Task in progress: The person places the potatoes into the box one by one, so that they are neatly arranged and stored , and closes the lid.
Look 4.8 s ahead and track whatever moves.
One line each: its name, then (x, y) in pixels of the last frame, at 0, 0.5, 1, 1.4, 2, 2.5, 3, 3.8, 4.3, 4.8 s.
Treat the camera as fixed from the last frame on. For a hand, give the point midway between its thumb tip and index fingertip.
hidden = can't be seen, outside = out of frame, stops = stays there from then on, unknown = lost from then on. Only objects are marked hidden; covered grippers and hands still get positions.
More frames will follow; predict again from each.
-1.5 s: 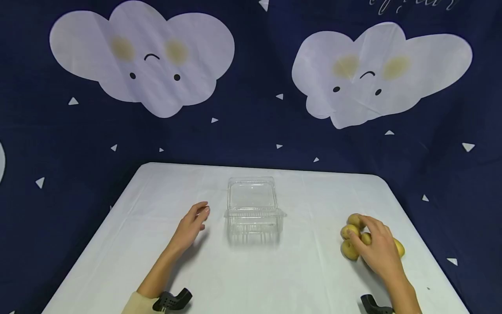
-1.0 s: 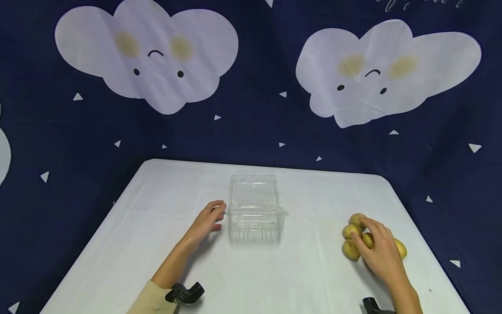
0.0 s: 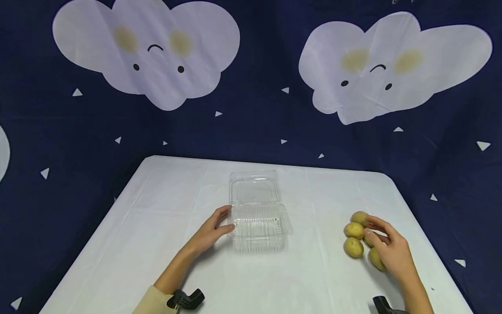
oblong yellow potato: (401, 247) (401, 247) (401, 247) (400, 245) (398, 246) (396, 246) (396, 246) (395, 231) (370, 222) (349, 219)
right hand: (369, 224) (379, 226) (398, 228) (410, 234) (401, 240) (397, 242) (400, 244) (399, 231) (375, 222) (354, 220)

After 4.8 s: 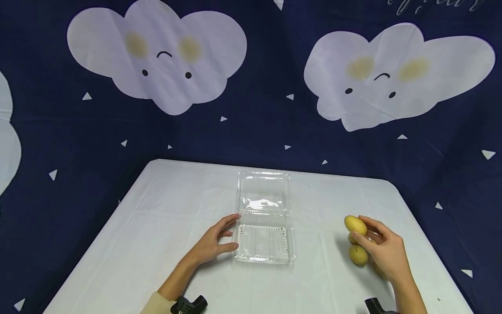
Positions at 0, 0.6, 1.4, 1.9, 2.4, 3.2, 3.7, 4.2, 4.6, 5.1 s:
oblong yellow potato: (355, 225) (334, 225) (313, 227) (304, 226) (290, 225) (274, 226) (266, 227) (259, 226) (251, 226) (246, 228)
right hand: (358, 226) (336, 225) (315, 226) (306, 226) (290, 226) (273, 227) (265, 228) (257, 227) (249, 226) (244, 229)

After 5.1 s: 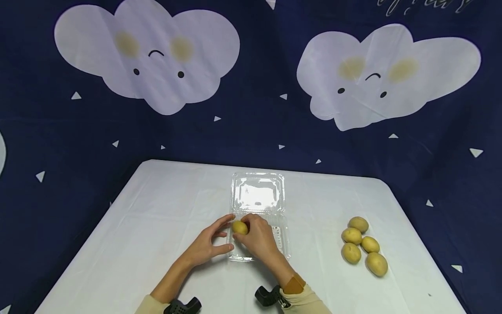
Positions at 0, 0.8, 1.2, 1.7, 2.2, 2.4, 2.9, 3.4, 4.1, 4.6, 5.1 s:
right hand: (238, 229) (240, 231) (239, 230) (242, 228) (252, 220) (254, 220) (273, 220) (293, 221) (324, 227) (356, 231) (372, 243)

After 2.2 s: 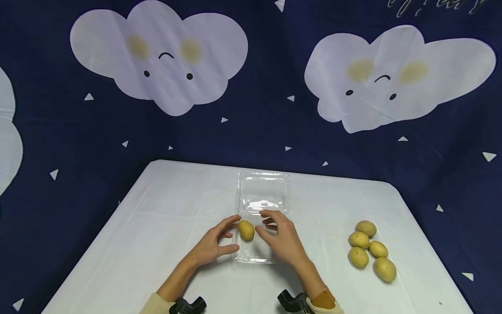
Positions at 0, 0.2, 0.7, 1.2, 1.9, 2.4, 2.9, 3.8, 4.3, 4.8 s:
large round yellow-brown potato: (384, 270) (384, 270) (384, 270) (384, 270) (384, 270) (384, 270) (384, 270) (384, 269) (385, 269) (378, 260)
right hand: (258, 222) (261, 221) (279, 221) (300, 223) (331, 230) (364, 235) (380, 247) (385, 264) (386, 264) (379, 257)

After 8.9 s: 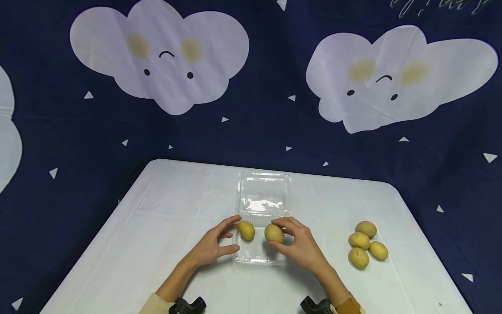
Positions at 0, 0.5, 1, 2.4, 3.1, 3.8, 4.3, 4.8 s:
large round yellow-brown potato: (274, 235) (260, 238) (254, 246) (247, 249) stops
right hand: (271, 234) (257, 238) (250, 246) (245, 248) (245, 247) (263, 228) (285, 221) (310, 219)

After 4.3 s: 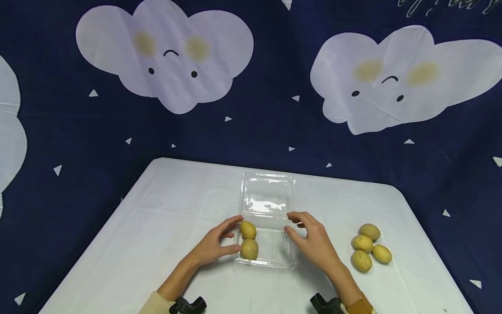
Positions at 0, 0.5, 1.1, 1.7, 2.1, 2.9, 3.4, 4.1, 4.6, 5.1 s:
small yellow potato: (382, 254) (382, 254) (382, 254) (382, 254) (382, 254) (382, 254) (382, 254) (383, 252) (380, 244) (379, 242)
right hand: (287, 222) (312, 220) (351, 221) (370, 224) (378, 228) (380, 244) (378, 250) (381, 247) (380, 240) (378, 236)

